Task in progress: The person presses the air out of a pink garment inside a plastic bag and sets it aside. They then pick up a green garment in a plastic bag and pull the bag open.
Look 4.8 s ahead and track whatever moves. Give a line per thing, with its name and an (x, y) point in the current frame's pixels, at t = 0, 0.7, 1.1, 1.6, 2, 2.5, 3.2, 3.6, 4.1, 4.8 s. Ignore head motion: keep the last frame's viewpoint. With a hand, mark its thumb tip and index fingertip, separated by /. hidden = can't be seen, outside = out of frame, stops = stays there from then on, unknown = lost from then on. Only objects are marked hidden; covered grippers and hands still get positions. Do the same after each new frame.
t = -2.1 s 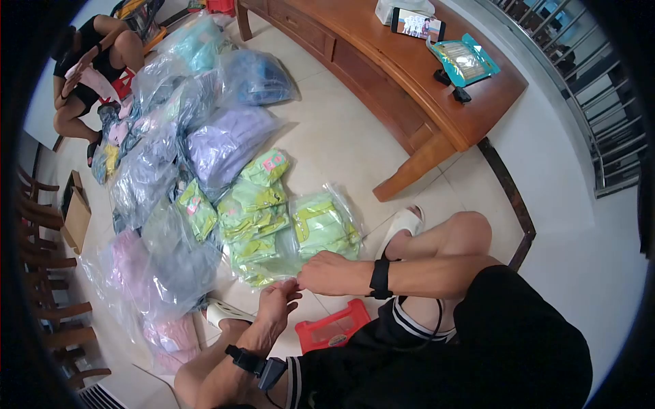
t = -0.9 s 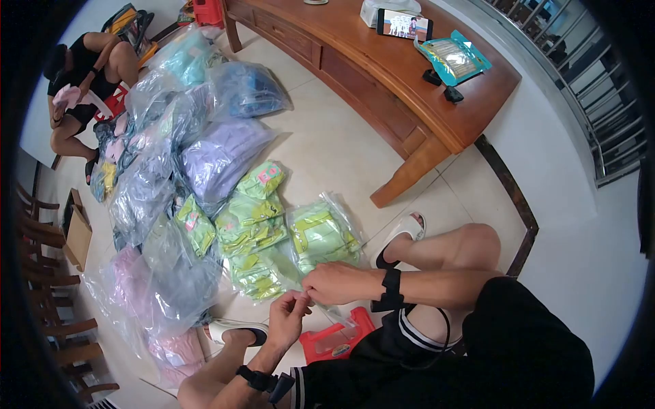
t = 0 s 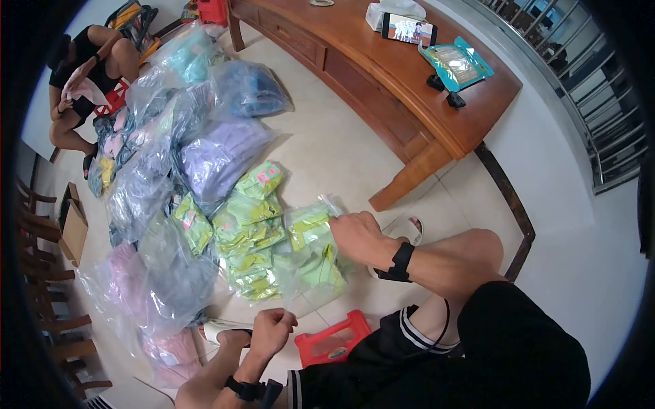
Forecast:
green dinosaur garment in clear plastic bag: (303, 272) (284, 267) (286, 273) (283, 272) (282, 264) (285, 257) (296, 268) (285, 257) (307, 269) (271, 266)
left hand: (289, 316)/(293, 325) (272, 287)/(262, 277) (262, 277)/(259, 271) (244, 270)/(247, 278) (255, 271)/(259, 274) (240, 271)/(240, 269) (264, 279)/(267, 263) (236, 266)/(253, 258) (270, 284)/(294, 271) (250, 285)/(250, 268)
right hand: (344, 234)/(341, 230) (307, 279)/(312, 274) (314, 269)/(317, 264) (332, 251)/(334, 252) (317, 241)/(316, 239) (337, 228)/(330, 221) (318, 184)/(294, 212) (308, 229)/(302, 230) (304, 245)/(293, 248) (306, 227)/(297, 237)

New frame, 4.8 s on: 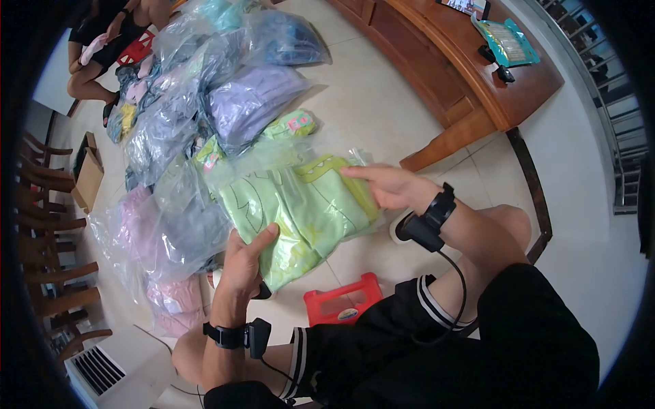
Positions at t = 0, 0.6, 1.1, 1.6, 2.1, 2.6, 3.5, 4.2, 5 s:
green dinosaur garment in clear plastic bag: (299, 210) (299, 188) (304, 194) (306, 196) (308, 217) (310, 221) stops
left hand: (274, 227)/(275, 210) (272, 220)/(276, 214) (261, 212)/(281, 202) (252, 202)/(259, 193) (296, 237)/(299, 230) (307, 252)/(307, 249) (310, 258)/(309, 255) (312, 258)/(310, 258) (315, 258)/(313, 255)
right hand: (342, 172)/(330, 183) (348, 149)/(347, 155) (333, 188)/(327, 180) (356, 173)/(346, 155) (330, 226)/(315, 194) (338, 242)/(345, 237) (332, 248)/(336, 243) (331, 249)/(339, 244) (329, 251)/(332, 246)

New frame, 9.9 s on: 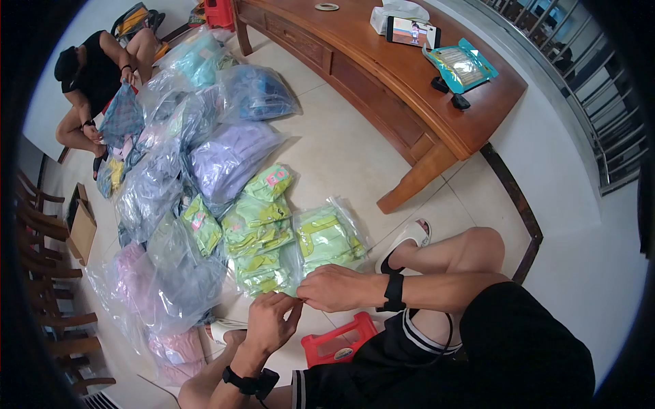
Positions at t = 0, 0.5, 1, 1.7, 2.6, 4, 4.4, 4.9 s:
left hand: (298, 308)/(298, 306) (291, 305)/(290, 303) (283, 304)/(282, 302) (293, 307)/(291, 305) (300, 312)/(301, 309) stops
right hand: (309, 302)/(311, 297) (311, 297)/(317, 291) (317, 284)/(324, 280) (311, 296)/(315, 291) (313, 306)/(315, 300) stops

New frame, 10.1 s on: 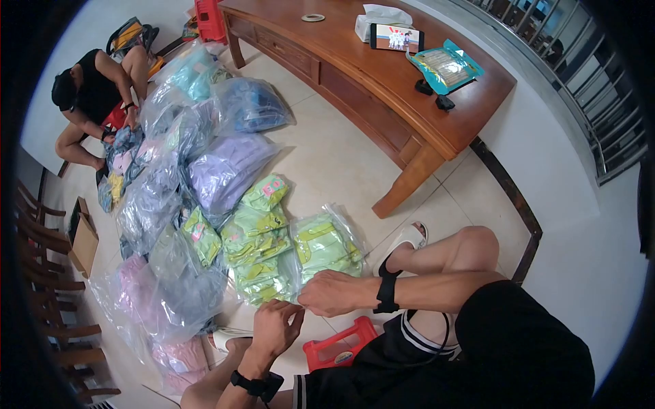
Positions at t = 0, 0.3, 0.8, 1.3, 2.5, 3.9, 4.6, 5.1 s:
left hand: (301, 314)/(300, 311) (302, 314)/(302, 313) (299, 312)/(298, 309) (299, 313)/(297, 311) (303, 314)/(301, 308) (299, 311)/(295, 310) (291, 303)/(290, 304) (278, 302)/(278, 299)
right hand: (313, 307)/(317, 302) (312, 308)/(315, 302) (309, 304)/(313, 299) (311, 304)/(316, 297) (310, 309)/(313, 302) (309, 305)/(311, 299) (316, 285)/(319, 281) (318, 284)/(325, 279)

